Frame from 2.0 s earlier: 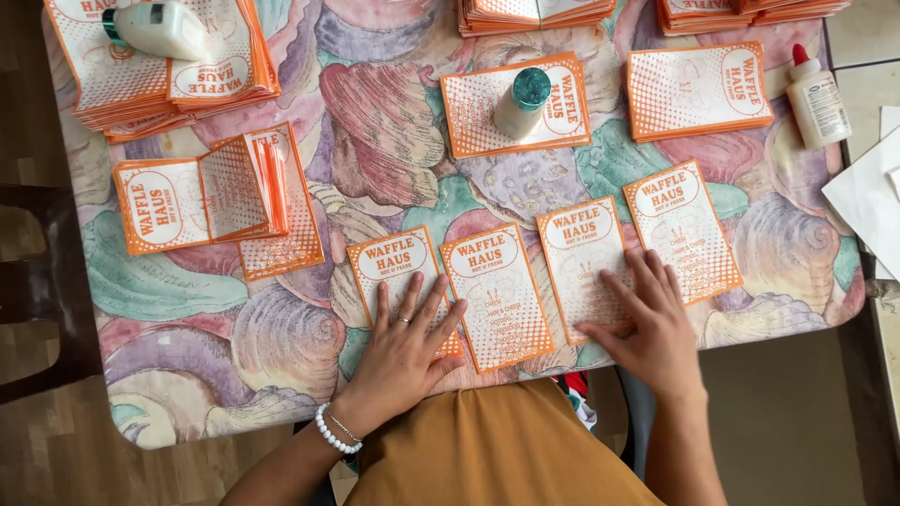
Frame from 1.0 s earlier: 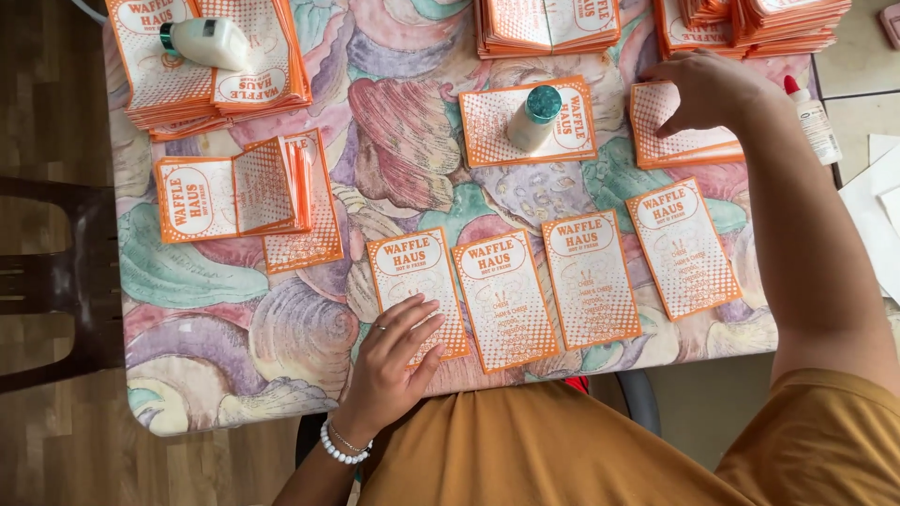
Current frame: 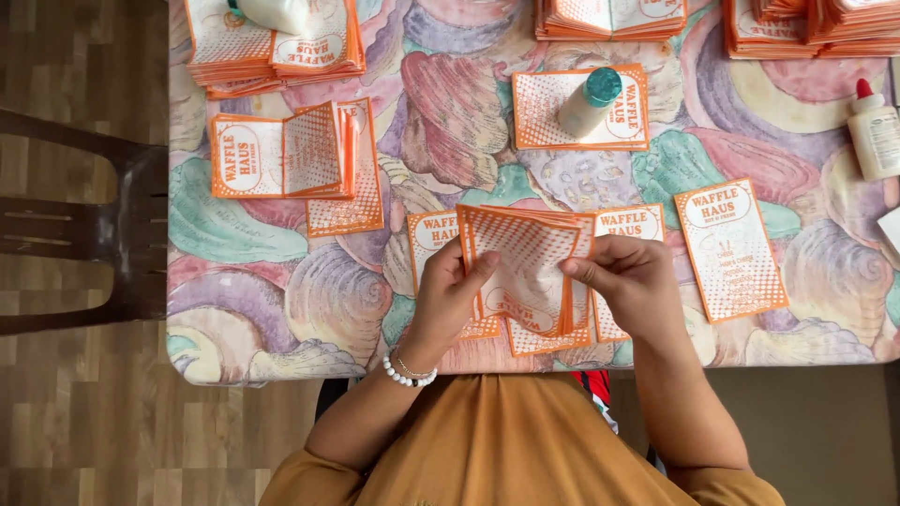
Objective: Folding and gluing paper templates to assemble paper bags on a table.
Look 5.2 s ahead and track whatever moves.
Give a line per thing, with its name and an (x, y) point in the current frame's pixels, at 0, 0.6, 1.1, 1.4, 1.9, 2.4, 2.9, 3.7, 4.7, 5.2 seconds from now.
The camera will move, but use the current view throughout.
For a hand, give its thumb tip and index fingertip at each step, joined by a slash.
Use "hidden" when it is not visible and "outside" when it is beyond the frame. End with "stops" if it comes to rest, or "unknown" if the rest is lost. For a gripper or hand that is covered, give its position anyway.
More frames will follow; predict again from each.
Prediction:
stack of orange and white paper bags: (527, 267) (459, 278) (432, 291) (453, 291) (455, 285) (446, 306) (395, 355) (370, 360) (462, 290) (449, 306)
left hand: (496, 247)/(497, 249) (442, 266)/(438, 265) (402, 283)/(388, 264) (429, 282)/(414, 263) (428, 288)/(417, 274) (417, 299)/(407, 288) (368, 331)/(364, 323) (330, 332)/(338, 315) (437, 288)/(427, 271) (419, 295)/(410, 278)
right hand: (552, 261)/(563, 261) (514, 291)/(515, 251) (566, 234)/(601, 198) (502, 295)/(505, 259) (554, 236)/(576, 222) (497, 326)/(511, 310) (491, 335)/(491, 321) (573, 261)/(592, 233) (512, 304)/(518, 260) (562, 265)/(570, 265)

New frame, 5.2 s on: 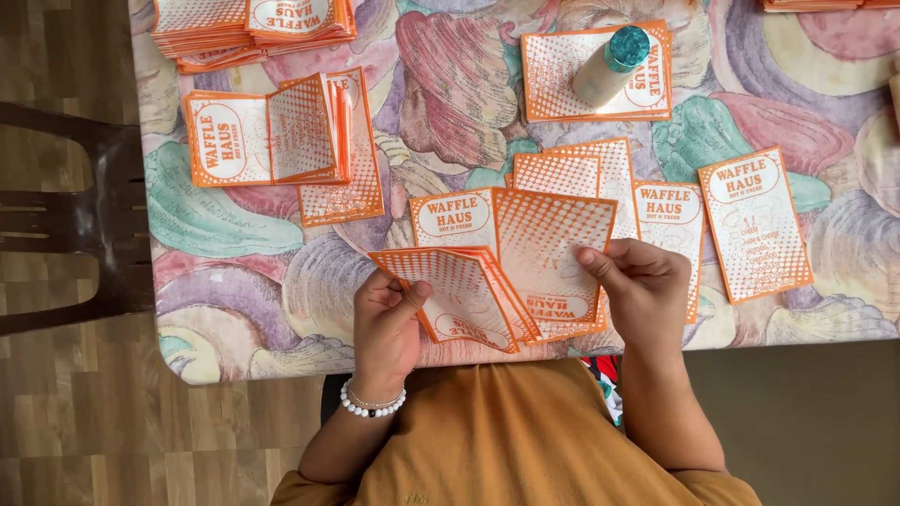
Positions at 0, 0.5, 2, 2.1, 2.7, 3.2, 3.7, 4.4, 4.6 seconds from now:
stack of orange and white paper bags: (457, 295) (473, 286) (475, 280) (480, 281) (478, 275) (486, 277) (548, 246) (656, 149) (607, 159)
left hand: (426, 285)/(415, 267) (444, 275)/(428, 257) (447, 271)/(437, 262) (451, 273)/(440, 269) (450, 269)/(445, 267) (457, 268)/(444, 263) (519, 245)/(480, 198) (545, 215)/(499, 90) (570, 181)/(557, 148)
right hand: (578, 249)/(587, 250) (586, 213)/(663, 173) (524, 289)/(539, 252) (532, 280)/(551, 244) (532, 283)/(550, 223) (580, 212)/(636, 166) (560, 206)/(622, 136) (677, 147)/(696, 126) (612, 151)/(637, 138)

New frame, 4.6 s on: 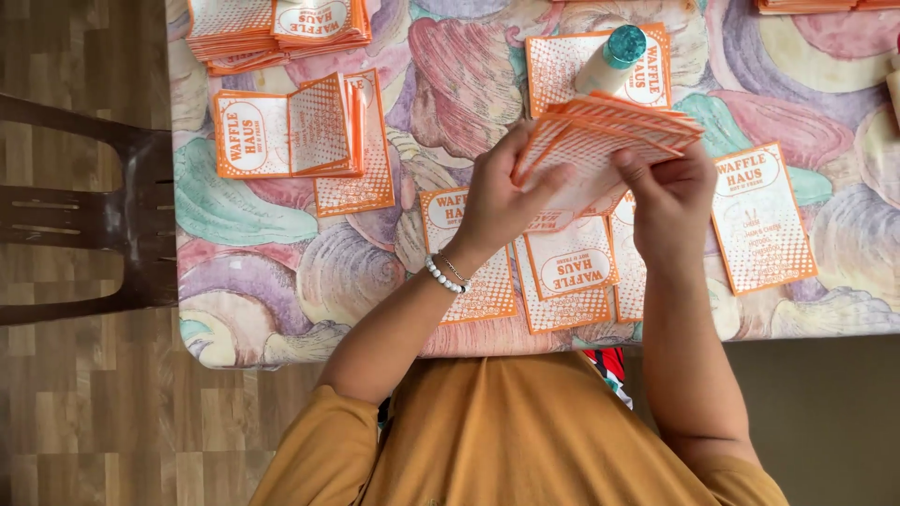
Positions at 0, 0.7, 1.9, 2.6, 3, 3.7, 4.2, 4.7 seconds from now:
stack of orange and white paper bags: (605, 152) (470, 203) (447, 224) (347, 289) (250, 282) (323, 255) (455, 207) (466, 216)
single Waffle Haus paper bag: (359, 187) (359, 187) (359, 187) (359, 187) (368, 185) (448, 112) (635, 132) (652, 157)
left hand: (570, 172)/(557, 142) (438, 193)/(442, 174) (417, 204)/(416, 186) (326, 287)/(318, 260) (221, 284)/(208, 265) (290, 262)/(280, 236) (423, 204)/(419, 175) (436, 209)/(432, 183)
right hand: (609, 145)/(633, 132) (588, 194)/(594, 181) (571, 209)/(581, 181) (409, 202)/(403, 196) (375, 164)/(410, 146) (503, 105)/(507, 101) (668, 154)/(677, 150) (691, 182)/(715, 211)

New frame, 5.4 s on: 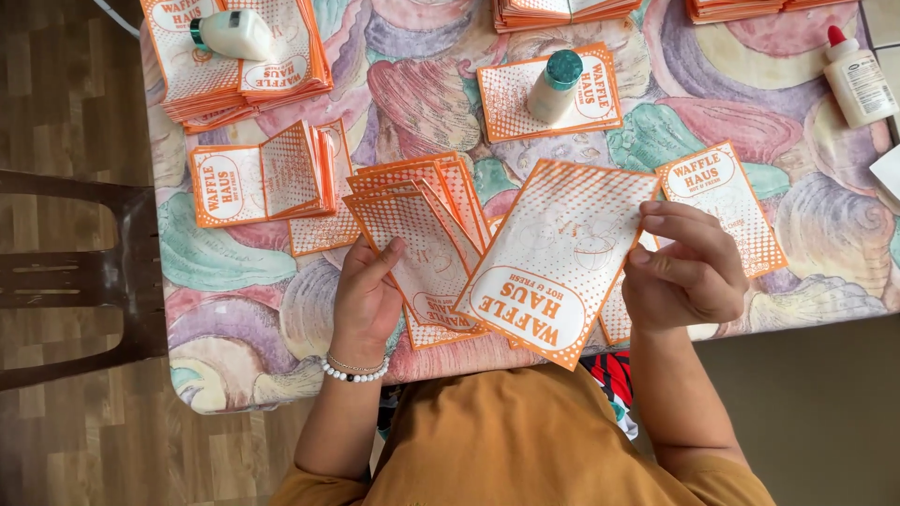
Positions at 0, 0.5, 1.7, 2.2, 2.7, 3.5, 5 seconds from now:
stack of orange and white paper bags: (422, 246) (419, 230) (456, 231) (482, 254) (494, 288) (505, 171) (773, 189)
single Waffle Haus paper bag: (557, 260) (563, 172) (464, 240) hidden hidden hidden hidden
left hand: (399, 243)/(393, 218) (398, 232)/(392, 214) (418, 239)/(412, 230) (449, 288)/(455, 277) (454, 323)/(471, 309) (482, 198)/(474, 171) (549, 290)/(547, 213)
right hand: (636, 243)/(642, 261) (580, 200)/(599, 186) (503, 232)/(492, 254) (489, 266)/(511, 181) (503, 274)/(540, 206) (512, 193)/(515, 142) (777, 214)/(785, 188)

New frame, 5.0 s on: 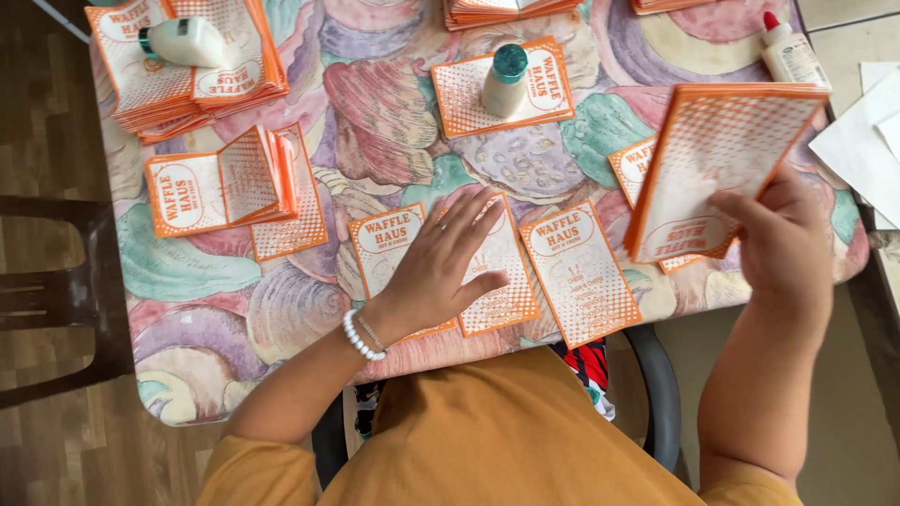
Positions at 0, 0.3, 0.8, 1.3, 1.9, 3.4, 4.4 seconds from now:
stack of orange and white paper bags: (717, 171) (550, 252) (491, 276) (450, 261) (447, 255) (447, 260) (511, 262)
single Waffle Haus paper bag: hidden hidden (574, 271) (732, 204) (781, 184) (765, 204) (765, 204)
single Waffle Haus paper bag: (636, 171) (636, 171) (636, 171) (636, 171) (636, 171) (666, 192) (652, 210)
left hand: (508, 281)/(501, 205) (544, 251)/(524, 271) (485, 278)/(486, 293) (439, 269)/(435, 281) (438, 259)/(439, 263) (434, 263)/(434, 252) (509, 277)/(513, 281)
right hand: (722, 196)/(728, 170) (562, 266)/(586, 222) (616, 255)/(631, 247) (706, 269)/(744, 230) (834, 246)/(825, 266) (663, 244)/(683, 226) (537, 274)/(546, 240)

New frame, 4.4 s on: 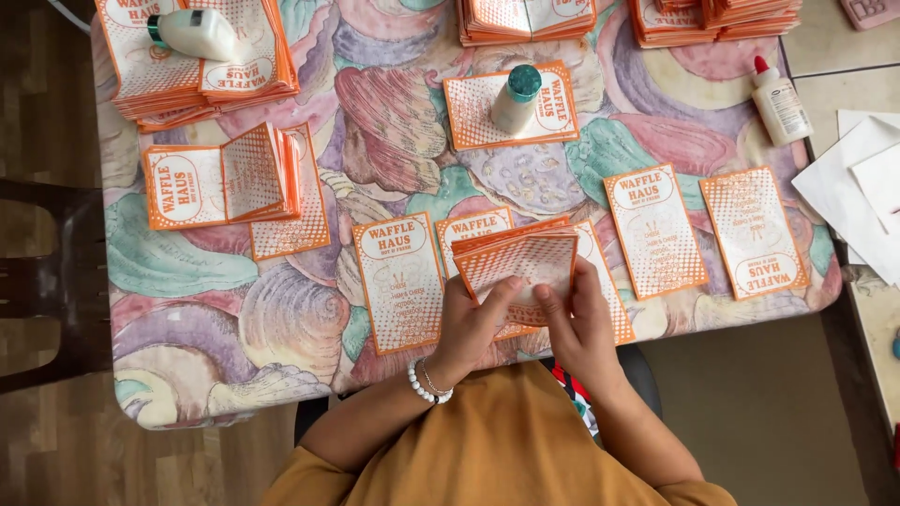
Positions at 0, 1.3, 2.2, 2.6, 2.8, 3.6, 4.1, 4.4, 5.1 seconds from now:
stack of orange and white paper bags: (517, 274) (444, 284) (450, 290) (438, 285) stops
left hand: (515, 289)/(519, 293) (428, 274)/(416, 260) (428, 284)/(412, 267) (417, 269)/(405, 253) (411, 267)/(399, 246) (411, 264)/(401, 244) (422, 271)/(411, 251) (414, 269)/(399, 256) (411, 264)/(403, 250)
right hand: (542, 288)/(552, 254) (488, 287)/(497, 276) (505, 251)/(521, 250) (483, 274)/(505, 259) (496, 245)/(527, 204) (480, 259)/(498, 216) (489, 264)/(501, 254) (490, 246)/(505, 237) (497, 247)/(504, 235)

